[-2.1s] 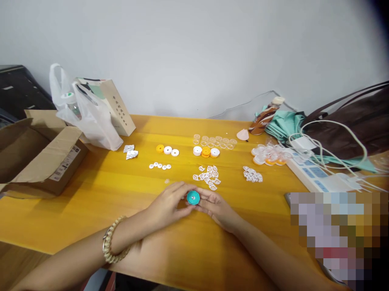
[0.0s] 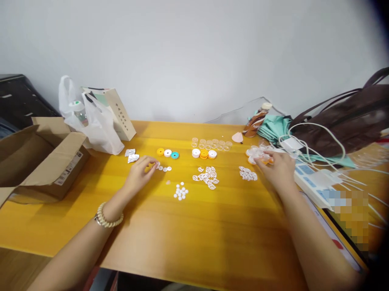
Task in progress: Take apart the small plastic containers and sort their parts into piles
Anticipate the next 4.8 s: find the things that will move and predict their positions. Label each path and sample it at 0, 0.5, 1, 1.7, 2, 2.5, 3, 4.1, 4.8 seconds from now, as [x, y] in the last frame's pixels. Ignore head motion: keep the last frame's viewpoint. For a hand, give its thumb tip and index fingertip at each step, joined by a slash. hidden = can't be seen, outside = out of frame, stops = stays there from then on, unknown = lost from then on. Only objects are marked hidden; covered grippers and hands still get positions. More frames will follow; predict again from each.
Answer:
small white wheel: [156, 165] [155, 181] [156, 180] hidden hidden hidden hidden hidden hidden
orange container base: hidden hidden [247, 156] [207, 169] [197, 173] [194, 174] [198, 184] [198, 179] [197, 193]
white round lid: hidden hidden [248, 154] [209, 167] [201, 171] [197, 172] [199, 178] [201, 177] [199, 188]
clear plastic cap: hidden hidden [254, 152] [217, 163] [212, 167] [208, 167] [206, 168] [211, 174] [206, 183]
left hand: [157, 165]/[158, 165] [154, 167]/[153, 168] [158, 181]/[157, 180] [182, 182]/[181, 169] [210, 183]/[205, 172] [204, 181]/[208, 172] [198, 182]/[204, 186] [206, 187]/[209, 181] [202, 192]/[205, 192]
right hand: [258, 157]/[264, 152] [252, 156]/[260, 153] [245, 155]/[254, 152] [213, 164]/[220, 160] [204, 170]/[211, 166] [196, 172]/[209, 167] [203, 183]/[204, 154] [207, 184]/[210, 171] [209, 187]/[203, 189]

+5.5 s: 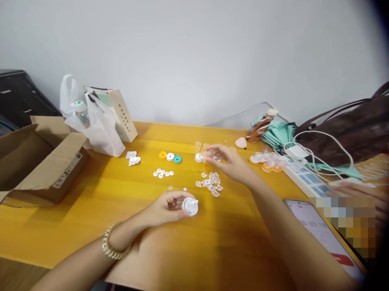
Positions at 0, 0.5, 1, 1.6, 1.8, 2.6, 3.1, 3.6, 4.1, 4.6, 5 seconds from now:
orange container base: [188, 209] [182, 205] [185, 203] [187, 202] [182, 206] [202, 223] [205, 237] stops
white round lid: [190, 207] [183, 203] [185, 197] [188, 201] [183, 205] [202, 221] [205, 234] stops
clear plastic cap: [205, 154] [192, 145] hidden hidden hidden hidden hidden hidden hidden hidden hidden
white plastic spindle: [192, 205] [188, 200] [185, 191] [195, 197] [237, 181] [220, 182] [217, 190] [204, 188] [202, 187] [201, 187] [200, 184]
left hand: [190, 215]/[195, 204] [184, 211]/[190, 199] [183, 196]/[190, 196] [189, 208]/[192, 200] [191, 204]/[195, 202] [207, 221]/[208, 218] [207, 215]/[213, 210] [202, 192]/[209, 184] [196, 189]/[204, 183] [195, 188]/[201, 184] [195, 185]/[200, 182]
right hand: [206, 157]/[204, 150] [190, 147]/[189, 143] [187, 179]/[179, 173] [200, 195]/[192, 194] [233, 184]/[227, 183] [220, 182]/[215, 180] [219, 191]/[214, 197] [207, 184]/[200, 188] [203, 185]/[201, 195] unknown

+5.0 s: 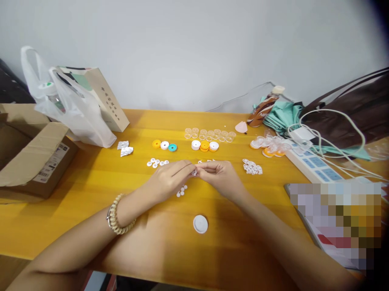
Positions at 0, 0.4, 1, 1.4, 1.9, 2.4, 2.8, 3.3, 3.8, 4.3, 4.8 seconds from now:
white plastic spindle: [194, 173] [193, 170] [186, 159] [185, 157] [188, 164] [192, 172] [193, 174] [192, 170] [185, 165] [184, 162] [189, 167]
white perforated plastic piece: [197, 172] [198, 169] [203, 162] [201, 165] hidden hidden hidden hidden hidden hidden hidden
white perforated plastic piece: hidden hidden hidden hidden hidden hidden [196, 175] [195, 170] [199, 166] [199, 167] hidden
left hand: [190, 174]/[194, 171] [191, 174]/[194, 169] [185, 165]/[188, 157] [185, 159]/[190, 154] [195, 171]/[190, 165] [196, 169]/[194, 172] [197, 171]/[194, 176] [194, 169]/[192, 173] [190, 165]/[187, 168] [187, 162]/[186, 165] [191, 166]/[189, 171]
right hand: [196, 171]/[188, 170] [197, 168]/[193, 168] [204, 161]/[206, 161] [203, 164]/[203, 167] [196, 168]/[193, 169] [195, 170]/[194, 173] [196, 169]/[196, 176] [195, 167]/[193, 169] [198, 167]/[198, 164] [198, 170]/[195, 165] [192, 172]/[192, 164]

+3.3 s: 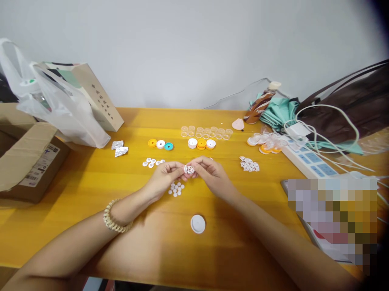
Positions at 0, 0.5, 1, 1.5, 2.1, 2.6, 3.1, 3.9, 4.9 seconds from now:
orange container base: [198, 226] [198, 226] [198, 226] [198, 226] [198, 226] [198, 226] [198, 226] [198, 220] [201, 214]
white round lid: [198, 224] [198, 224] [198, 224] [198, 224] [198, 224] [198, 224] [198, 224] [199, 220] [222, 149]
white plastic spindle: [188, 170] [180, 164] [180, 161] [185, 166] [247, 158] [248, 161] hidden hidden hidden
left hand: [190, 169]/[188, 173] [186, 164]/[183, 167] [183, 161]/[182, 164] [187, 165]/[186, 170] [186, 163]/[186, 165] [189, 169]/[190, 170] [193, 176]/[197, 177] [200, 228]/[204, 219] [198, 221]/[207, 204]
right hand: [191, 166]/[189, 168] [194, 166]/[194, 163] [194, 169]/[192, 163] [188, 172]/[188, 164] [247, 158]/[246, 156] [249, 161]/[249, 161] [329, 185]/[319, 190] [206, 229]/[207, 208] [221, 151]/[224, 148]

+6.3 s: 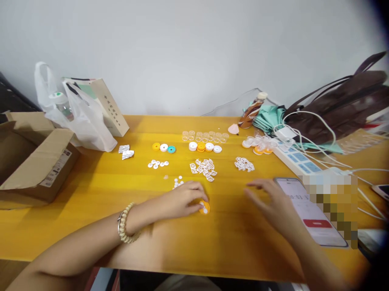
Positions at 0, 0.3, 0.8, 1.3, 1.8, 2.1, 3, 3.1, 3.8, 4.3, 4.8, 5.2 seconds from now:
orange container base: [204, 208] [205, 208] [206, 208] [209, 207] [203, 206] [203, 205] [204, 205] [204, 204] [204, 202] [205, 199] stops
tiny white disc: [202, 204] [203, 206] [195, 197] [188, 189] [181, 182] hidden hidden hidden hidden hidden hidden hidden
tiny white disc: [205, 211] [205, 211] [206, 210] [205, 209] [205, 208] [205, 207] [195, 193] [195, 192] [182, 182] hidden hidden hidden
left hand: [204, 206]/[209, 205] [203, 204]/[205, 207] [203, 203]/[199, 205] [203, 206]/[199, 206] [180, 183]/[181, 183] [191, 192]/[193, 189] [201, 200]/[199, 200] [194, 194]/[193, 194] [179, 186]/[181, 184] [198, 196]/[199, 195] [205, 198]/[201, 198] [204, 199]/[200, 200]
right hand: [246, 190]/[247, 186] [205, 214]/[207, 202] [207, 212]/[207, 207] [208, 212]/[206, 206] [207, 210]/[204, 203] [207, 210]/[202, 201] [207, 208]/[203, 201] [207, 208]/[202, 199] [208, 207]/[202, 198] [208, 203]/[202, 193] [208, 203]/[203, 195] [208, 204]/[203, 196]

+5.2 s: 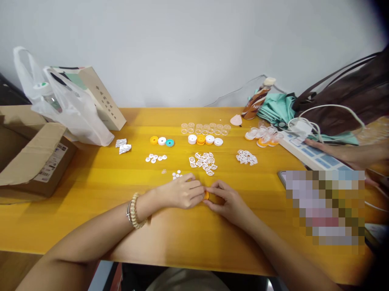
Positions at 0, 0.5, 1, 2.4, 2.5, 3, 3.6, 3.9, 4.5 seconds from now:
orange container base: [206, 195] [205, 196] [203, 194] [154, 138] stops
small white wheel: hidden hidden [203, 194] [203, 194] [203, 194] [203, 194] [183, 178] [174, 171] [160, 160]
small clear and white container: hidden hidden [251, 133] [251, 133] [251, 133] [251, 133] [252, 134] [254, 132] [214, 170]
left hand: [202, 195]/[199, 195] [205, 194]/[201, 193] [158, 172]/[159, 172] [150, 140]/[153, 142] [152, 140]/[155, 143] [182, 168]/[188, 162] [204, 208]/[208, 211] [180, 181]/[186, 180] [160, 160]/[162, 159]
right hand: [207, 199]/[202, 191] [206, 199]/[202, 190] [207, 198]/[203, 190] [216, 189]/[211, 182] [216, 188]/[211, 183] [229, 177]/[225, 174] [250, 132]/[256, 127] [249, 132]/[256, 127] [214, 174]/[217, 166]

